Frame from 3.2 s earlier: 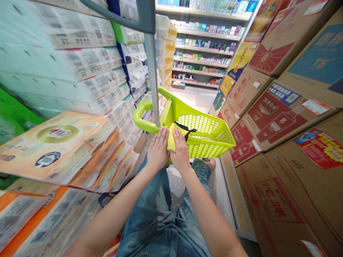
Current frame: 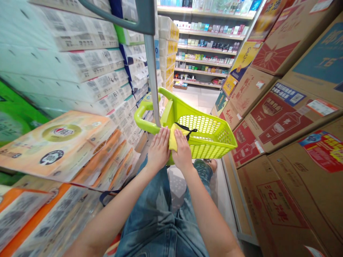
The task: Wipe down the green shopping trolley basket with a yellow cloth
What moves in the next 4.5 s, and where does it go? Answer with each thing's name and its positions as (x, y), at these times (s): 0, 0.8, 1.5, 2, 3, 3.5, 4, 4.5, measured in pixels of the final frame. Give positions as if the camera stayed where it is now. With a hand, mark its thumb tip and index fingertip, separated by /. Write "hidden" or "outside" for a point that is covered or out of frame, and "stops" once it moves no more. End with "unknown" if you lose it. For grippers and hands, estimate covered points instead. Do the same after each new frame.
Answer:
yellow cloth with black trim: (177, 135) (177, 134) (186, 137) (199, 141) (200, 141) (191, 139) (175, 135) (200, 141)
right hand: (175, 147)/(175, 131) (174, 147)/(173, 131) (183, 147)/(183, 132) (198, 152)/(197, 137) (196, 149)/(198, 136) (190, 152)/(189, 135) (173, 146)/(173, 130) (197, 152)/(197, 137)

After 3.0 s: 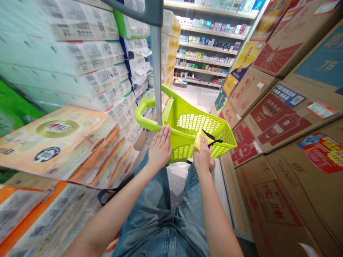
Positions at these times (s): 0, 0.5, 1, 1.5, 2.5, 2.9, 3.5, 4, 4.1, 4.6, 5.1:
yellow cloth with black trim: (201, 140) (193, 138) (177, 133) (201, 140) (197, 138) (184, 136) (177, 132) (202, 140) (194, 138) (195, 139) (178, 133)
right hand: (197, 148)/(199, 135) (191, 151)/(190, 134) (175, 145)/(174, 128) (198, 151)/(199, 136) (192, 147)/(194, 133) (183, 148)/(181, 131) (174, 143)/(172, 127) (198, 148)/(198, 135) (189, 146)/(189, 132) (195, 150)/(193, 135) (176, 144)/(174, 128)

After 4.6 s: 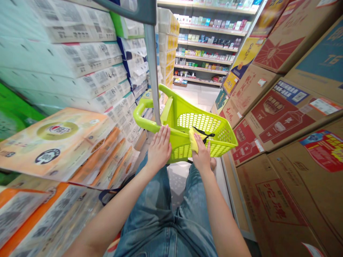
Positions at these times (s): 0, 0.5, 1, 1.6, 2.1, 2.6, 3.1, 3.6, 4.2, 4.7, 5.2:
yellow cloth with black trim: (195, 138) (177, 133) (204, 140) (195, 139) (178, 134) (200, 140) (182, 135) (184, 135) (206, 140) (186, 136) (178, 133)
right hand: (195, 150)/(193, 134) (175, 144)/(173, 128) (200, 149)/(201, 136) (194, 151)/(193, 135) (175, 147)/(174, 129) (197, 149)/(199, 135) (180, 146)/(179, 130) (180, 144)/(181, 129) (202, 149)/(203, 136) (185, 149)/(183, 132) (175, 146)/(175, 129)

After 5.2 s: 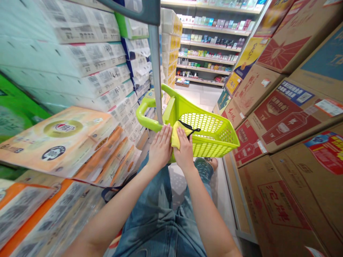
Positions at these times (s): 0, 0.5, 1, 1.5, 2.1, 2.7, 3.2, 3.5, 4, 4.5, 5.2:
yellow cloth with black trim: (180, 133) (203, 139) (191, 137) (178, 133) (200, 139) (205, 140) (182, 134) (207, 140) (182, 134) (190, 135) (198, 139)
right hand: (177, 145)/(176, 128) (198, 149)/(199, 135) (190, 150)/(189, 133) (175, 144)/(174, 128) (195, 146)/(196, 133) (201, 151)/(200, 135) (181, 148)/(178, 130) (204, 152)/(204, 137) (180, 146)/(178, 130) (186, 143)/(187, 130) (195, 147)/(196, 134)

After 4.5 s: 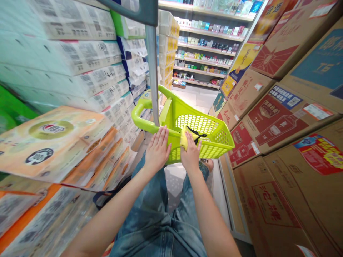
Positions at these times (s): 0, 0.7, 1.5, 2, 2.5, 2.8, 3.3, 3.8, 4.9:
yellow cloth with black trim: (187, 137) (195, 141) (199, 142) (185, 138) (180, 134) (188, 138) (176, 135) (196, 141) (179, 136)
right hand: (183, 145)/(184, 132) (191, 149)/(192, 136) (195, 150)/(197, 137) (184, 150)/(183, 134) (177, 145)/(175, 130) (187, 151)/(186, 134) (173, 147)/(171, 131) (193, 150)/(194, 136) (177, 147)/(175, 131)

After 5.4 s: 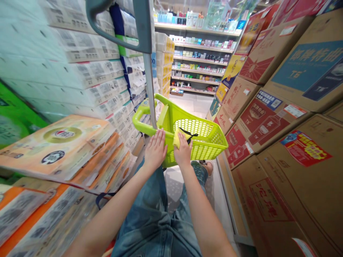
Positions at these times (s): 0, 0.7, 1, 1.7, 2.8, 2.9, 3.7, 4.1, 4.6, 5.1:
yellow cloth with black trim: (180, 138) (183, 139) (176, 138) (173, 137) (195, 142) (192, 142) (186, 141) (180, 140) (170, 137) (192, 142)
right hand: (176, 145)/(177, 132) (179, 147)/(181, 134) (174, 149)/(173, 134) (171, 147)/(169, 132) (193, 152)/(193, 138) (188, 149)/(188, 137) (183, 149)/(183, 136) (178, 151)/(177, 136) (168, 145)/(167, 131) (189, 151)/(190, 138)

